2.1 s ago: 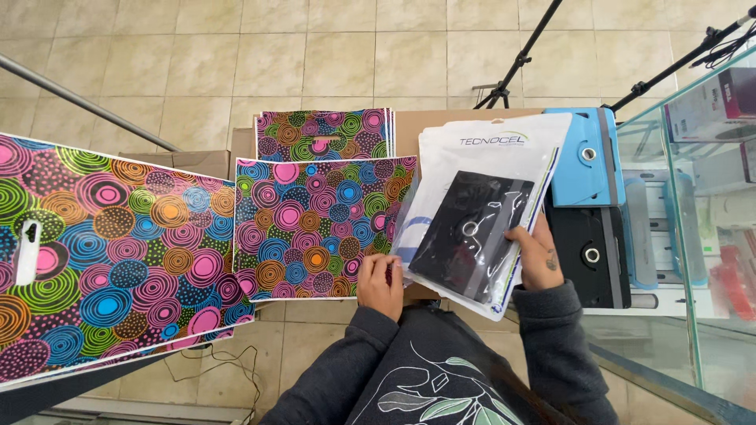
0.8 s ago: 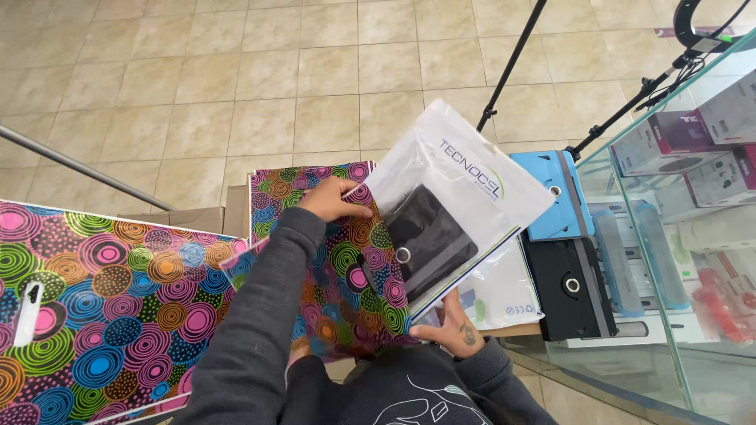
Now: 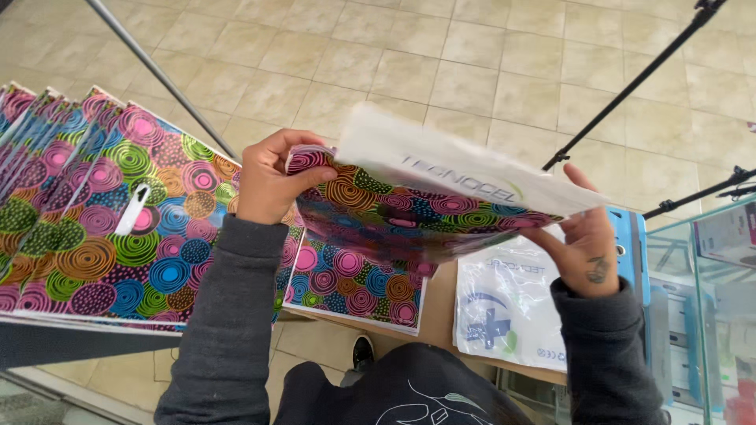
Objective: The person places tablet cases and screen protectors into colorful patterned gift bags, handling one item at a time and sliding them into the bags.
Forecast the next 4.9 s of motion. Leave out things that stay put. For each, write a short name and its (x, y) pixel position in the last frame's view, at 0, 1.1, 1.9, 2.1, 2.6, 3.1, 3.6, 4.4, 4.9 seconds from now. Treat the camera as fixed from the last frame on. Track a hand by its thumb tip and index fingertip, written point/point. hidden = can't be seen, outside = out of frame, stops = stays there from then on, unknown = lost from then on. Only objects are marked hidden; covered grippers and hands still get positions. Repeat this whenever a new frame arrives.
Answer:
colorful patterned gift bag: (402, 224) (222, 248) (194, 228) stops
colorful patterned gift bag: hidden hidden (392, 234) (400, 241) (395, 241) (390, 245) (381, 245) (394, 208) (360, 228)
stack of empty patterned gift bags: (358, 283) (358, 283) (388, 236) (396, 243) (392, 243) (388, 247) (376, 173) stops
left hand: (338, 174)/(322, 143) (123, 291)/(115, 298) (362, 290)/(357, 262) (355, 276)/(337, 249) (354, 274)/(333, 248) (409, 335)/(410, 324) (427, 334)/(419, 328) (397, 213)/(386, 216) (306, 294)/(298, 283)
right hand: (509, 235)/(546, 189) (248, 147)/(238, 119) (417, 258)/(443, 262) (429, 261)/(457, 262) (425, 267)/(459, 253) (423, 295)/(437, 281) (455, 323)/(458, 320) (433, 224)/(433, 217) (399, 288)/(396, 277)

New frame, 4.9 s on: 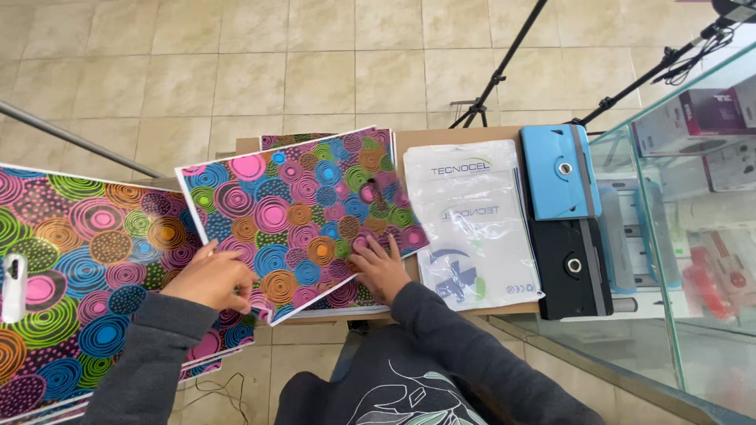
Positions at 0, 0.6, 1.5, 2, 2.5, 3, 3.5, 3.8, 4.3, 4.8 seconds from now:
colorful patterned gift bag: (301, 218) (347, 235) stops
blue tablet case: (560, 171) (560, 171) (560, 171) (567, 202) (607, 249) (673, 245) (738, 263) (684, 246) (600, 272) (542, 244)
clear Tecnocel zip pouch: (472, 224) (472, 220) (462, 219) (462, 219) (447, 225) (487, 276) (391, 216) (379, 228) (368, 230) (371, 229)
left hand: (255, 310)/(243, 302) (439, 273)/(446, 249) (524, 190)/(512, 189) (489, 248)/(496, 252) (507, 303)/(498, 297) (496, 367)/(498, 361) (340, 274)/(342, 282) (287, 259)/(304, 265) (465, 234)/(432, 211) (441, 255)/(417, 244)
right hand: (359, 268)/(352, 259) (445, 306)/(446, 292) (542, 294)/(535, 293) (602, 212)/(575, 200) (666, 283)/(636, 250) (725, 300)/(702, 252) outside (755, 310)/(740, 259) (661, 307)/(638, 275) (584, 268)/(615, 242)

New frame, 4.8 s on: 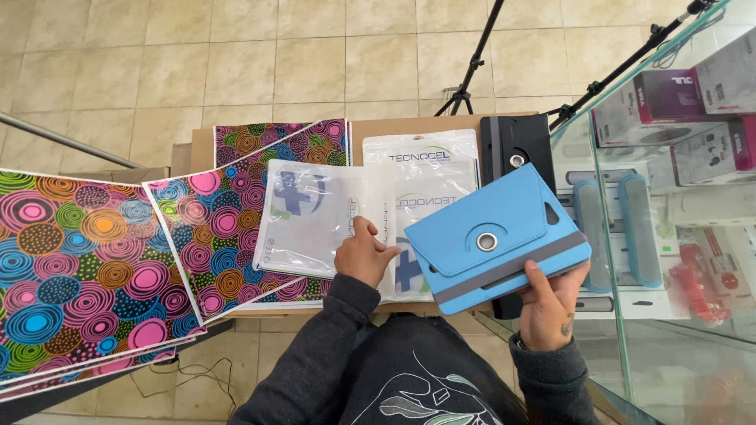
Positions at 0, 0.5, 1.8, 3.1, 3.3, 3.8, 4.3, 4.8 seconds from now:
blue tablet case: (496, 238) (488, 244) (401, 267) (371, 236) (387, 237) (395, 247) (364, 247) (283, 272)
clear Tecnocel zip pouch: (327, 221) (332, 226) (400, 265) (401, 237) (407, 233) (378, 222) (365, 227) (337, 247)
left hand: (397, 248)/(371, 237) (397, 257)/(390, 256) (415, 298)/(399, 317) (468, 211)/(474, 192) (463, 199)/(457, 197) (260, 187)/(259, 178) (256, 235)/(256, 224) (267, 243)/(271, 239)
right hand: (538, 265)/(574, 237) (529, 266)/(569, 243) (421, 329)/(431, 292) (448, 314)/(468, 317) (459, 311)/(467, 313) (476, 217)/(480, 214) (460, 183)/(461, 187) (285, 259)/(293, 234)

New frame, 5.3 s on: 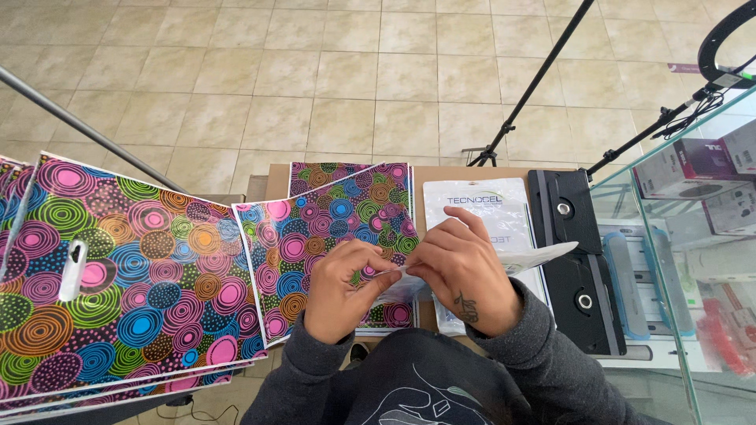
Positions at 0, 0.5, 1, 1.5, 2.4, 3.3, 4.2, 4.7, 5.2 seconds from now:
colorful patterned gift bag: (319, 236) (319, 236) (319, 236) (319, 236) (319, 236) (319, 236) (319, 236) (319, 236) (323, 252)
blue tablet case: (404, 288) (409, 288) hidden hidden (461, 277) hidden hidden (480, 260) (537, 245)
clear Tecnocel zip pouch: (437, 269) (433, 273) (430, 268) (430, 267) (453, 267) (473, 265) (478, 266) (500, 228) (598, 222)
left hand: (399, 272)/(393, 270) (394, 273)/(389, 270) (406, 270)/(400, 267) (420, 279)/(420, 261) (444, 268)/(437, 268) (478, 264)/(471, 263) (490, 275)/(488, 261) (547, 208)/(558, 191) (406, 234)/(403, 238)
right hand: (402, 265)/(413, 266) (421, 267)/(434, 265) (420, 270)/(435, 260) (429, 258)/(444, 259) (476, 262)/(488, 260) (493, 262)/(504, 265) (510, 266)/(532, 226) (485, 267)/(486, 250) (578, 274)/(582, 278)

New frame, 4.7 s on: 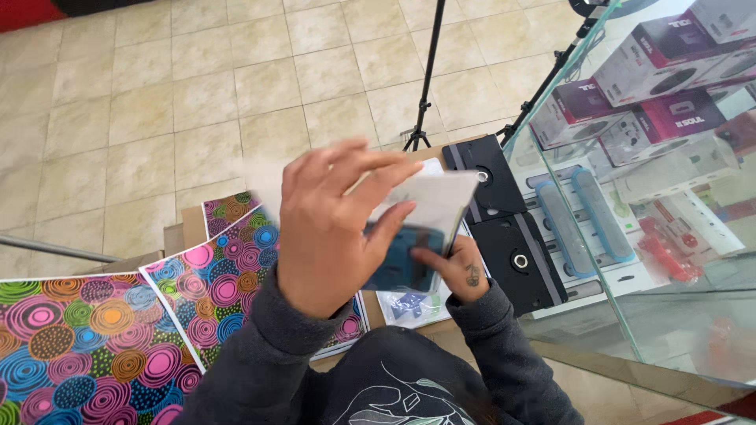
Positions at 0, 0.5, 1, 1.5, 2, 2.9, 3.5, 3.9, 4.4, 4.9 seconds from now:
colorful patterned gift bag: (224, 283) (259, 285) (247, 286) (315, 232) (313, 229) (322, 291) (269, 250) (149, 315) (27, 399) (33, 398)
blue tablet case: (402, 254) (460, 220) (486, 243) (492, 267) (452, 258) (410, 259) hidden hidden hidden hidden
clear Tecnocel zip pouch: (396, 224) (506, 184) (529, 209) (525, 232) (487, 236) (439, 227) (355, 183) hidden hidden hidden
left hand: (406, 205)/(410, 186) (339, 241)/(338, 246) (318, 238)/(305, 229) (374, 265)/(372, 247) (374, 291)/(377, 268) (359, 203)/(357, 181) (222, 204)/(197, 212) (61, 357)/outside outside outside
right hand: (408, 260)/(405, 242) (501, 239)/(507, 241) (526, 256)/(540, 285) (548, 288)/(537, 259) (486, 255)/(505, 246) (420, 283)/(415, 282) (421, 237)/(440, 163) (308, 147)/(306, 92) outside (204, 250)/(210, 232)

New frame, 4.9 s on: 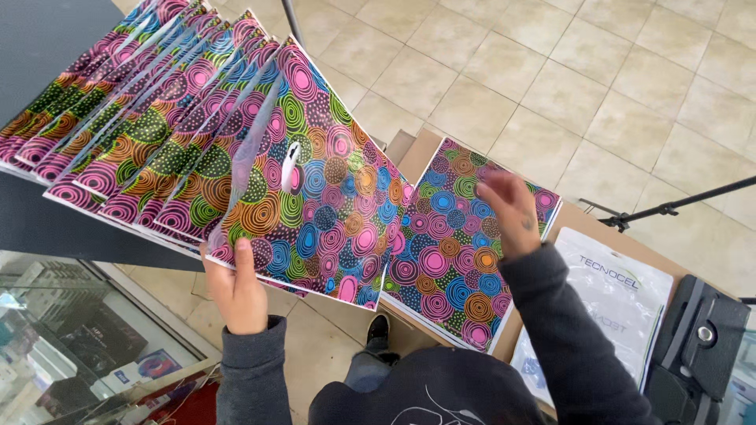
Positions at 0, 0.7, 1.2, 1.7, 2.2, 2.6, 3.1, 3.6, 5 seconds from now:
colorful patterned gift bag: (230, 159) (230, 159) (230, 159) (273, 168) (290, 164) (296, 168) (292, 165) hidden hidden
colorful patterned gift bag: (313, 195) (338, 177) (340, 187) (314, 194) (324, 184) (320, 183) (305, 176) stops
colorful patterned gift bag: (461, 248) (490, 247) (492, 236) (492, 236) (492, 236) (492, 236) (492, 236) (482, 246) (456, 249)
stack of empty patterned gift bags: (461, 253) (488, 251) (490, 241) (490, 241) (490, 241) (490, 241) (490, 241) (478, 250) (516, 184)
row of filled patterned gift bags: (154, 124) (154, 124) (154, 124) (178, 141) (185, 143) (190, 148) (184, 139) (184, 139) hidden
left hand: (246, 240)/(240, 244) (277, 185)/(273, 194) (290, 203)/(281, 211) (344, 288)/(261, 284) (331, 257)/(315, 285) (335, 267)/(271, 269) (304, 281)/(226, 293) (465, 336)/(469, 335) (354, 250)/(356, 248)
right hand: (467, 189)/(477, 178) (523, 272)/(535, 276) (377, 225)/(397, 207) (361, 200)/(384, 189) (353, 190)/(373, 184) (341, 195)/(372, 160) (365, 186)/(387, 158) (518, 320)/(516, 313) (445, 312)/(443, 313)

